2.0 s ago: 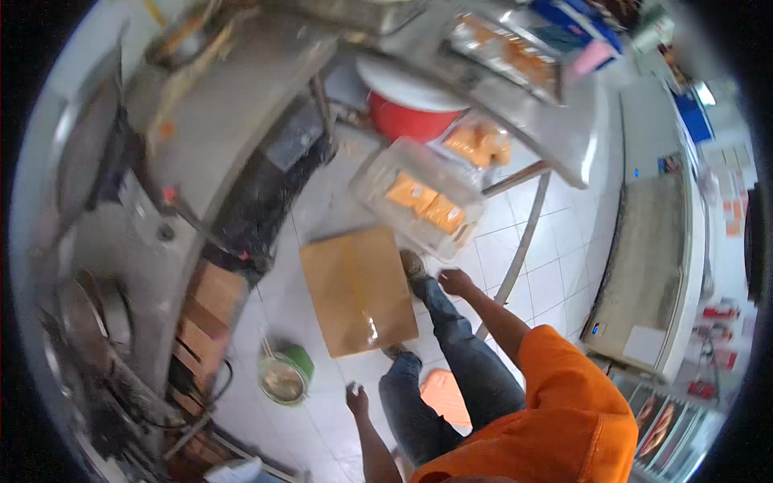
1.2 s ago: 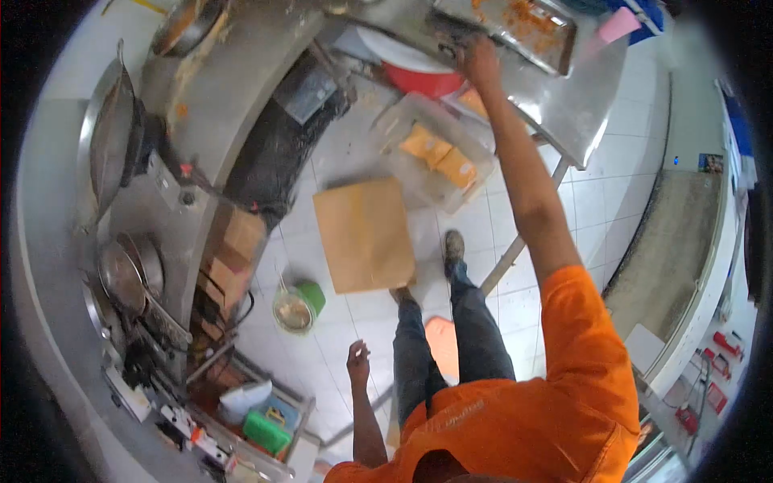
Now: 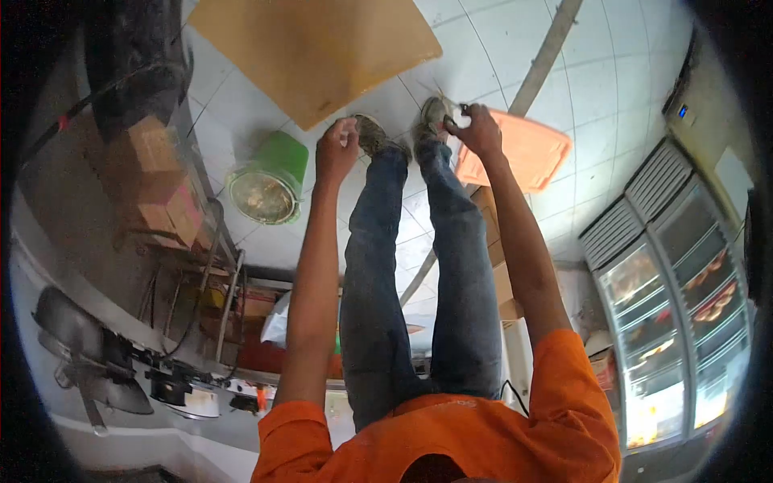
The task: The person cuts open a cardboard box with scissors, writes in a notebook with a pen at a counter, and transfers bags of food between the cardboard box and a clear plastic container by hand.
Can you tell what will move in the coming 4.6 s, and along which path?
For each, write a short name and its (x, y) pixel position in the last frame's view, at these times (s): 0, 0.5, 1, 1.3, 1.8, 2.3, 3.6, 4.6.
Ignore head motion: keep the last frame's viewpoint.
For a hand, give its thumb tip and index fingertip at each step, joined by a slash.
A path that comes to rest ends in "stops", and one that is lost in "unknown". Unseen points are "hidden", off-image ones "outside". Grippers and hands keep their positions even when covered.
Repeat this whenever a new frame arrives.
black-handled scissors: (449, 111) (450, 83) (430, 87) (428, 89) (419, 82) (399, 99) (405, 106) (401, 84)
left hand: (352, 131)/(351, 122) (390, 108)/(390, 100) (381, 117)/(380, 111) (374, 118)/(375, 110) (343, 124)/(341, 114) (352, 137)/(346, 128) (363, 151)/(362, 145) (358, 149)/(358, 144)
right hand: (445, 125)/(464, 107) (454, 106)/(476, 93) (441, 111)/(460, 95) (441, 111)/(456, 94) (433, 91)/(440, 71) (397, 118)/(417, 116) (407, 126)/(424, 108) (410, 98)/(413, 77)

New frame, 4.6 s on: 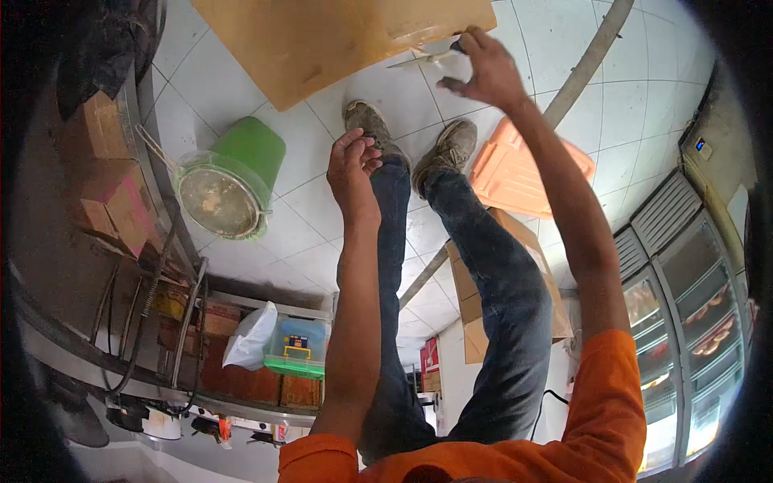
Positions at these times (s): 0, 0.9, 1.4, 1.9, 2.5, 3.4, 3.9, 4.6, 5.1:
black-handled scissors: (432, 58) (421, 65) (400, 79) (425, 74) (411, 78) (412, 84) (324, 100) (477, 58) (483, 61)
left hand: (360, 142)/(359, 135) (329, 140)/(329, 130) (342, 117)/(350, 107) (327, 126)/(338, 114) (354, 163)/(358, 152) (342, 184)/(345, 172) (324, 190)/(327, 177) (314, 173)/(314, 160) (322, 74)/(339, 69)
right hand: (447, 76)/(457, 46) (426, 93)/(449, 61) (386, 101)/(425, 93) (429, 100)/(454, 73) (411, 109)/(442, 82) (421, 110)/(439, 81) (343, 119)/(347, 87) (466, 73)/(497, 64) (473, 82)/(505, 74)

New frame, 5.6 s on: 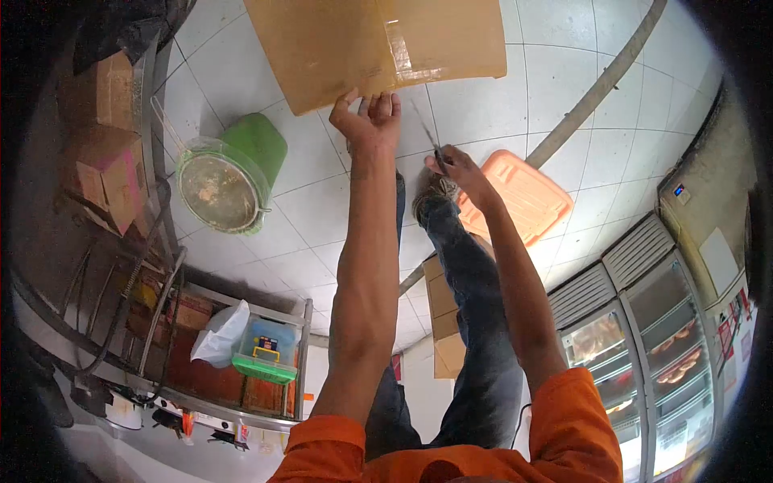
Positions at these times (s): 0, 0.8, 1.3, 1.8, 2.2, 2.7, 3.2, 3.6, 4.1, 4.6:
black-handled scissors: (434, 142) (408, 109) (423, 78) (389, 14) outside outside outside hidden hidden outside
taped cardboard box of food bags: (377, 43) (374, 43) (369, 12) outside outside outside outside outside outside outside
left hand: (353, 89)/(370, 83) (362, 79)/(364, 78) (345, 75)/(350, 70) (284, 73)/(291, 69) (299, 81)/(303, 76) outside unknown
right hand: (427, 163)/(438, 161) (399, 132)/(418, 142) (418, 86)/(421, 119) (386, 5)/(385, 26) outside outside outside unknown

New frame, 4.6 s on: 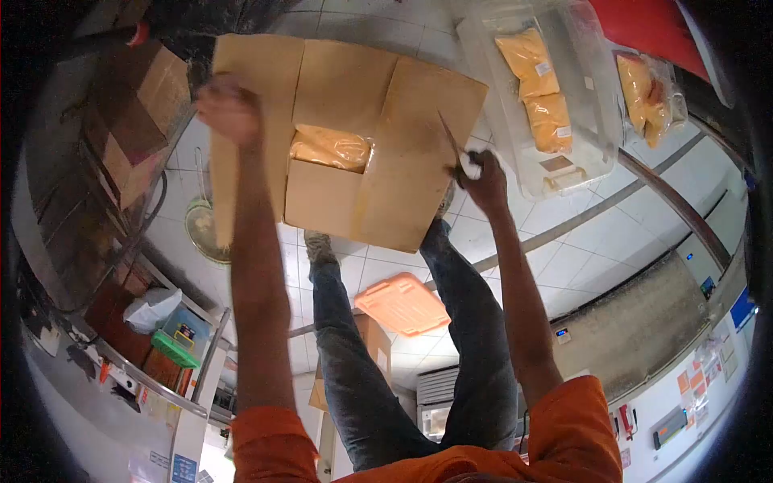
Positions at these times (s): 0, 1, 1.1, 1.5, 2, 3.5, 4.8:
black-handled scissors: (458, 152) (471, 282) (463, 283) (481, 205) (391, 168) hidden hidden
taped cardboard box of food bags: (341, 145) (376, 166) (375, 180) (350, 213) (331, 238) (365, 256) (336, 279)
left hand: (245, 83)/(234, 77) (405, 122)/(383, 116) (406, 136)/(386, 130) (389, 206)/(378, 201) (379, 239)/(367, 233) (414, 309)/(409, 302) (300, 327)/(287, 326)
right hand: (449, 171)/(472, 157) (456, 285)/(466, 295) (450, 288)/(462, 291) (495, 211)/(504, 192) (408, 145)/(382, 148) (733, 281)/(732, 277) (451, 221)/(459, 197)

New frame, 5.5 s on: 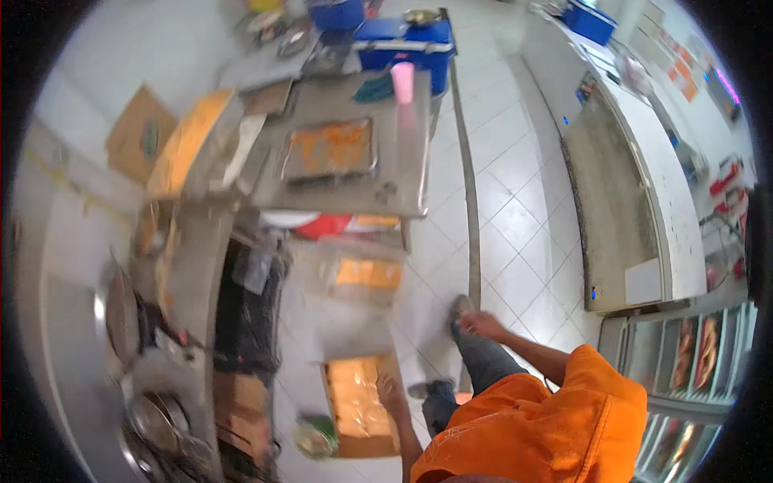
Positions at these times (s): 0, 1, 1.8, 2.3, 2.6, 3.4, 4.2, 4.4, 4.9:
left hand: (395, 378)/(386, 373) (478, 142)/(474, 145) (519, 70)/(517, 73) (532, 40)/(529, 41) (552, 31)/(551, 32) (594, 47)/(598, 47) stops
right hand: (461, 322)/(457, 325) (572, 209)/(568, 212) (590, 77)/(591, 81) (602, 58)/(602, 62) (601, 58)/(602, 61) (599, 48)/(600, 49) stops

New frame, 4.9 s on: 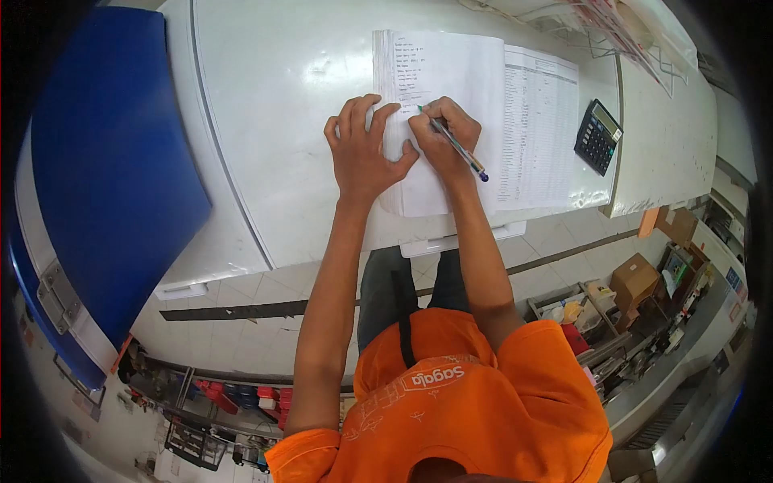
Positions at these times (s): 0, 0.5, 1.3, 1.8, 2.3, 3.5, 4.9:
ballpoint pen: (455, 144) (457, 144) (543, 139) hidden hidden hidden hidden
bag of orange food: hidden hidden hidden hidden hidden (614, 311) (608, 296)
right hand: (424, 115)/(430, 115) (426, 113)/(433, 115) (537, 172)/(545, 163) (593, 321)/(593, 319) (613, 304)/(610, 301) (617, 306)/(614, 306) (603, 298)/(600, 300)

